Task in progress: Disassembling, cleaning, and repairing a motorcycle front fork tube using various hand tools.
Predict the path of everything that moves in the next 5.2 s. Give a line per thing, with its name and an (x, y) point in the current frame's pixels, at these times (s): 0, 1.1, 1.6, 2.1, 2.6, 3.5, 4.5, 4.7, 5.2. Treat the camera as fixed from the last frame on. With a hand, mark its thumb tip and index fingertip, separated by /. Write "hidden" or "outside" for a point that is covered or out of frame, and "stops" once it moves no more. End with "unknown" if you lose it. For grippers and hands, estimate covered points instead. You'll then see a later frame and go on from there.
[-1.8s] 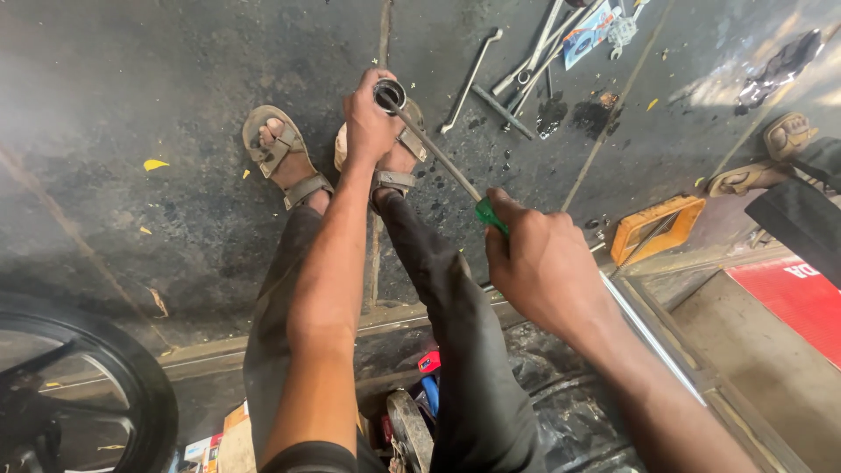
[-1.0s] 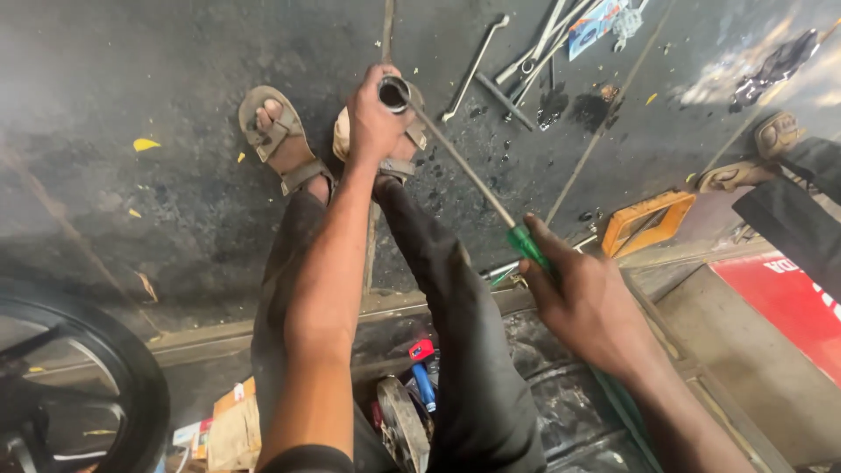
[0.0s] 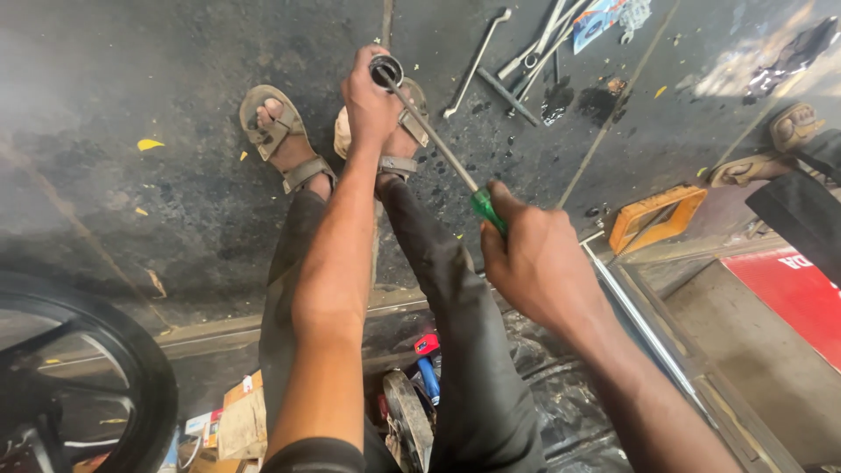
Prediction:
long green-handled screwdriver: (452, 163) (466, 145) (476, 158) (473, 150) (499, 135) (499, 137) (473, 87) (467, 101) (460, 113)
black fork tube: (384, 81) (380, 77) (380, 86) (374, 98) (378, 50) (374, 62) (366, 63) (363, 66) (370, 53)
left hand: (407, 86)/(388, 56) (397, 86)/(384, 58) (400, 80)/(383, 52) (389, 113)/(388, 62) (401, 48)/(373, 8) (408, 32)/(368, 36) (399, 29)/(362, 39) (396, 37)/(358, 42) (396, 38)/(354, 38)
right hand: (491, 224)/(493, 181) (505, 192)/(507, 185) (515, 212)/(514, 186) (538, 219)/(538, 183) (549, 216)/(555, 196) (558, 221)/(560, 196) (539, 132)/(528, 92) (533, 150)/(529, 113) (534, 183)/(522, 136)

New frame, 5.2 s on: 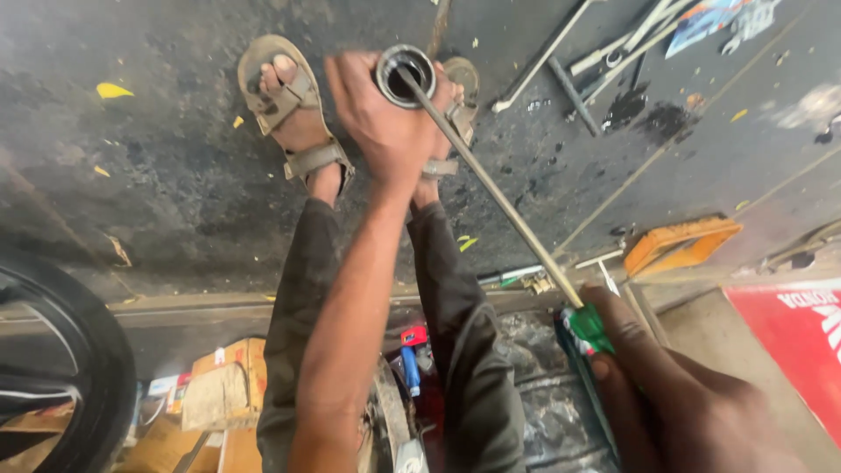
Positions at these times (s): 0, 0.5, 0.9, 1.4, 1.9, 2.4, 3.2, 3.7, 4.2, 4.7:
long green-handled screwdriver: (514, 218) (505, 219) (504, 230) (508, 223) (507, 231) (502, 229) (488, 265) (530, 263) (534, 261) (514, 251)
black fork tube: (403, 89) (403, 92) (395, 104) (396, 106) (396, 105) (392, 93) (413, 99) (435, 91) (440, 77) (429, 72)
left hand: (442, 73)/(384, 69) (444, 74)/(394, 60) (433, 88)/(383, 73) (427, 87)/(400, 69) (420, 82)/(395, 71) (415, 70)/(392, 58) (445, 77)/(422, 60) (471, 60)/(444, 43) (472, 46)/(447, 26) (476, 75)/(438, 21)
right hand: (597, 358)/(593, 281) (586, 358)/(581, 282) (576, 356)/(570, 285) (593, 345)/(582, 272) (575, 353)/(571, 281) (564, 344)/(556, 267) (529, 398)/(538, 326) (571, 402)/(583, 316) (575, 378)/(576, 307) (535, 339)/(538, 290)

